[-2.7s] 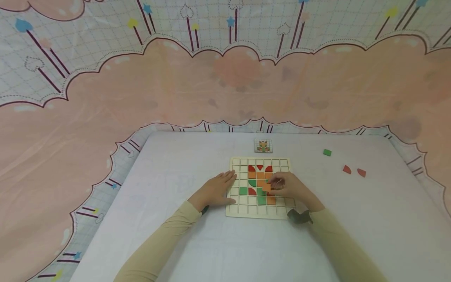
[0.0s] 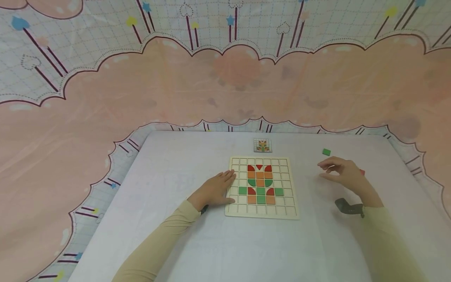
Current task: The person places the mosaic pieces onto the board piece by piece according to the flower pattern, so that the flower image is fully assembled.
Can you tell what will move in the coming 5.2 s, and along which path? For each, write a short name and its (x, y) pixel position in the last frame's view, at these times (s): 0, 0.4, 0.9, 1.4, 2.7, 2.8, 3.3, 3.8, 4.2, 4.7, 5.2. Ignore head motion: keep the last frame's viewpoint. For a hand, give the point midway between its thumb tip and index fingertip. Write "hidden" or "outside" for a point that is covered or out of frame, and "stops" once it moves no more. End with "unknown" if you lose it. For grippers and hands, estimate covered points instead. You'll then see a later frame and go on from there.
red quarter-circle tile: (346, 168) (346, 168) (346, 168) (341, 169) (340, 175) (340, 175) (339, 175) (334, 176) (334, 177) (331, 177) (302, 187)
right hand: (314, 171) (340, 166) (340, 167) (334, 171) (336, 178) (336, 178) (334, 177) (329, 178) (330, 179) (327, 179) (298, 187)

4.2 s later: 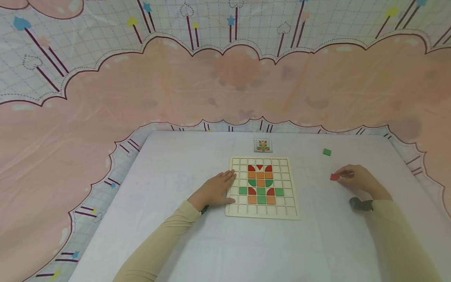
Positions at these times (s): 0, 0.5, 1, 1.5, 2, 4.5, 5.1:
red quarter-circle tile: (335, 177) (331, 178) (302, 187) (282, 198) stops
right hand: (331, 179) (328, 179) (299, 188) (278, 199) (277, 201) unknown

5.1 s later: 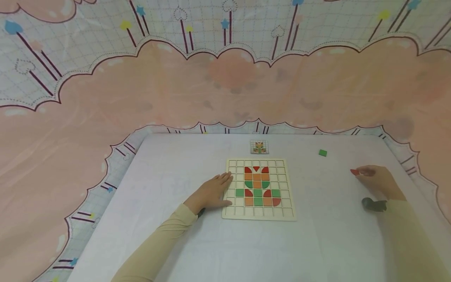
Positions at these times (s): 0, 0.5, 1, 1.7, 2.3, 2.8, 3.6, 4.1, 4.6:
red quarter-circle tile: hidden (341, 172) (301, 174) (257, 192) (239, 201) stops

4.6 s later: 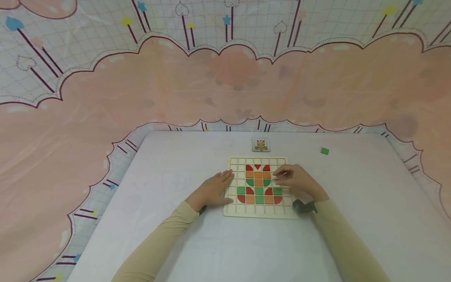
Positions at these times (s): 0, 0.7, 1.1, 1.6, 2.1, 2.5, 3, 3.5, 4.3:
green square tile: (324, 150) (324, 150) (324, 150) (324, 151) (323, 153) (318, 159) (295, 172) (266, 198) (260, 209)
right hand: (269, 180) (310, 151) (322, 149) (320, 152) (318, 155) (315, 161) (291, 174) (262, 199) (257, 210)

